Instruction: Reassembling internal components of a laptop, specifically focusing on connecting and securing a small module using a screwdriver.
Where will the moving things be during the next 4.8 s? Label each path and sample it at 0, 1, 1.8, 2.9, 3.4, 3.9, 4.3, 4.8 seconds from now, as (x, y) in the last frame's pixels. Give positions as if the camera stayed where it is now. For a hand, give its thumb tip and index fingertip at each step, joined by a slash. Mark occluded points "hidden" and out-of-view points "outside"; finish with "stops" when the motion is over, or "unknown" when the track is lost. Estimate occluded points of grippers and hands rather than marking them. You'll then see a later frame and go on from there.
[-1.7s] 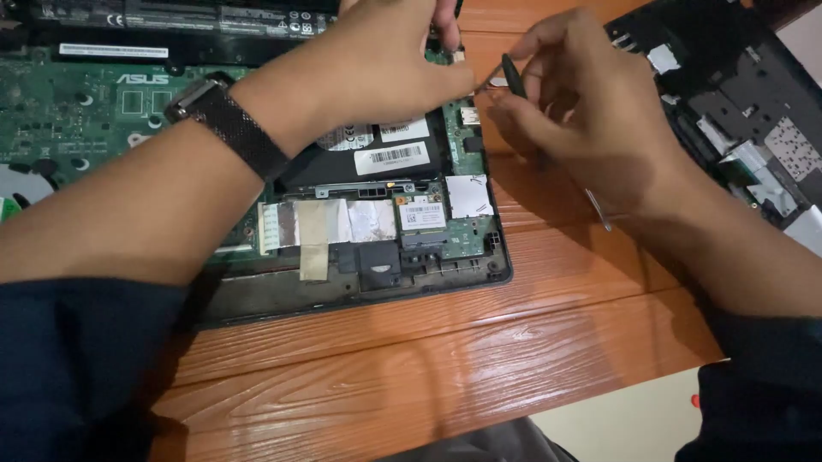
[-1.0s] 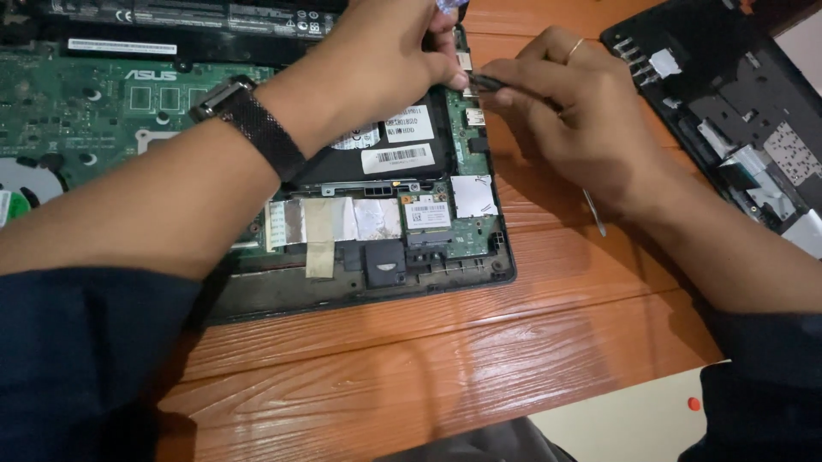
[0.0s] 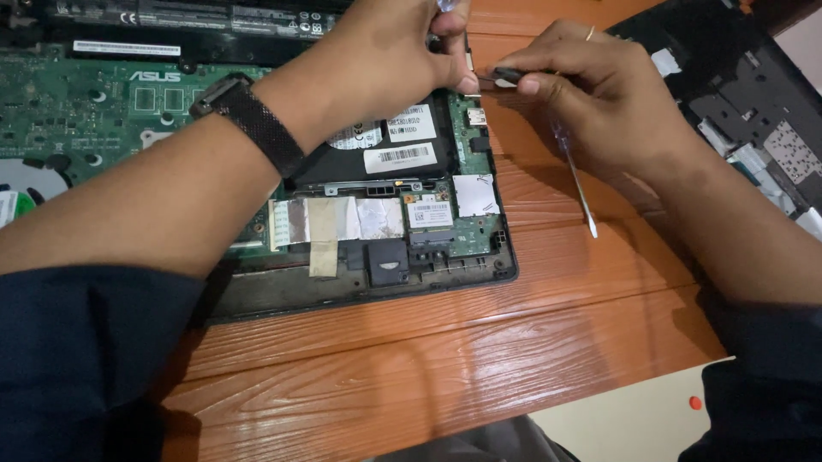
black precision screwdriver with blue cap: (516, 78) (529, 89) (541, 75) hidden (532, 83) (547, 91) (538, 80) (529, 81)
screwdriver with translucent purple handle: (446, 6) (461, 9) (479, 11) hidden hidden hidden hidden hidden
left hand: (462, 68)/(437, 38) (466, 76)/(447, 41) (487, 60)/(463, 44) unknown
right hand: (519, 80)/(499, 64) (491, 84)/(502, 77) (518, 86)/(526, 72) (538, 82)/(496, 73) (492, 88)/(476, 121) (496, 84)/(507, 126) (481, 82)/(495, 121) (491, 93)/(477, 114)

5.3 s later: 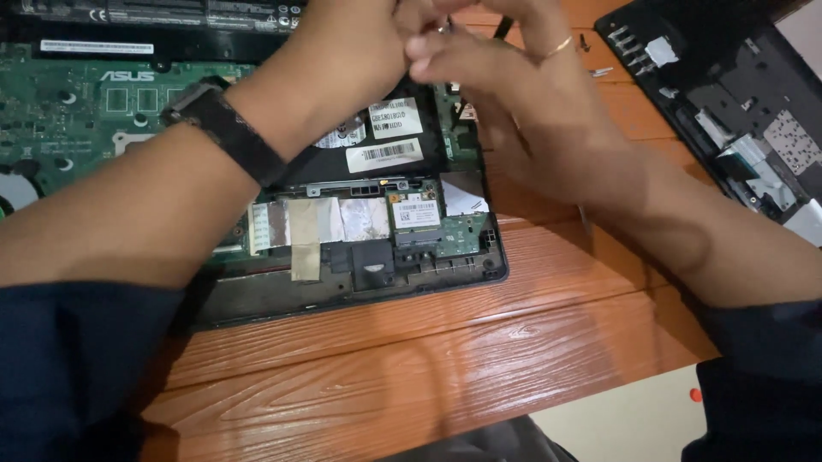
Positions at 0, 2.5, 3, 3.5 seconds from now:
black precision screwdriver with blue cap: (505, 26) (509, 49) stops
right hand: (467, 69)/(425, 68) (564, 2)/outside (562, 18)/outside (562, 21)/(560, 4)

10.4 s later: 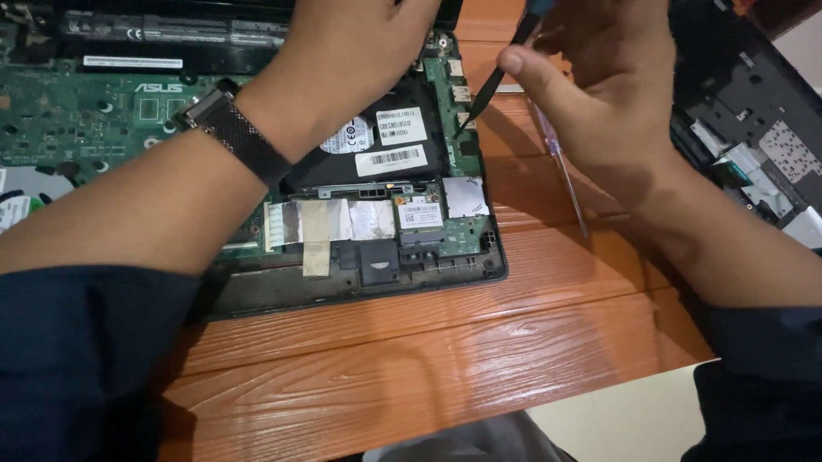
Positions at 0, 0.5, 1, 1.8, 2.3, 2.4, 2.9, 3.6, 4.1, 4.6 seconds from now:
black precision screwdriver with blue cap: (502, 67) (494, 73) (524, 34) (534, 7) (532, 10) (532, 10) (539, 14) (519, 65) (513, 60) (514, 60)
right hand: (505, 59)/outside (500, 70)/(505, 33) (558, 18)/outside outside outside outside (572, 4)/outside (493, 84)/(489, 57) (489, 72)/(505, 69) (479, 76)/(496, 80)

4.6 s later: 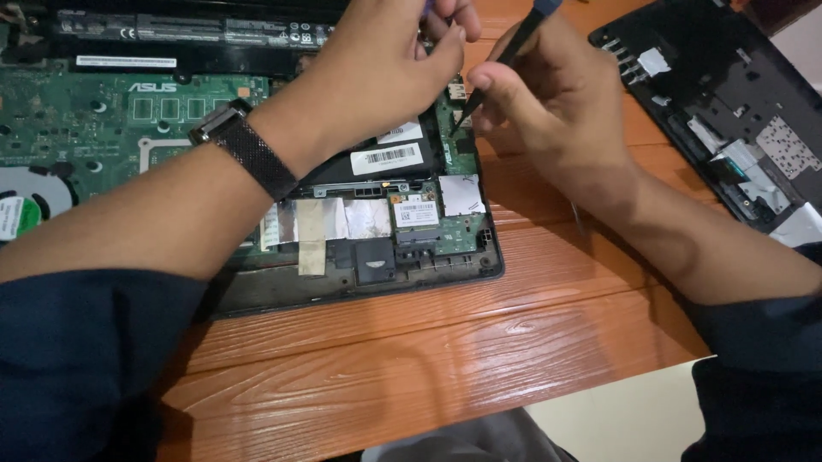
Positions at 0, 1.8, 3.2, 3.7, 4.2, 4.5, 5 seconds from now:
black precision screwdriver with blue cap: (509, 54) (501, 52) (495, 51) (450, 91) (525, 41) (530, 37) (519, 36)
right hand: (474, 70)/(492, 74) (464, 87)/(482, 76) (478, 74)/outside (435, 132)/(427, 53) (539, 22)/outside (520, 29)/(549, 16) (511, 42)/(508, 5)

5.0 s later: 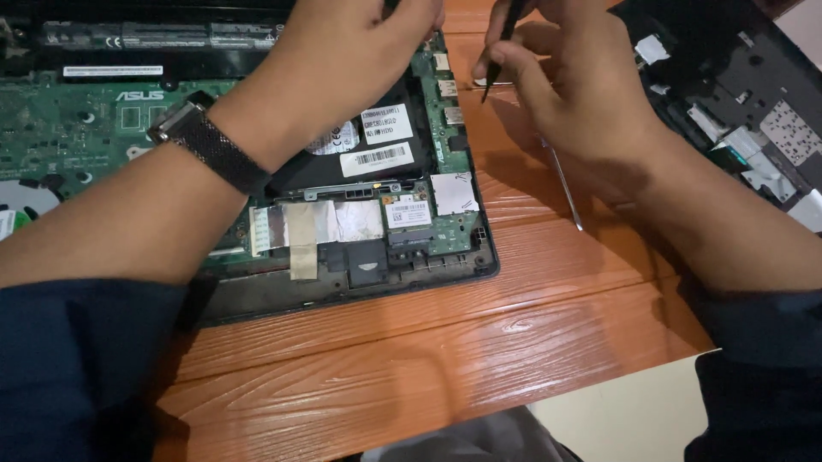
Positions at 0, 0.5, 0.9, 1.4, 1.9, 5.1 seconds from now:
black precision screwdriver with blue cap: (506, 33) (511, 30) (512, 26) (517, 30) (509, 32) (485, 62)
right hand: (498, 40)/(493, 3) (509, 29)/(510, 30) (480, 57)/(490, 41) (494, 50)/(508, 14) (487, 55)/(491, 49) (497, 59)/(532, 3)

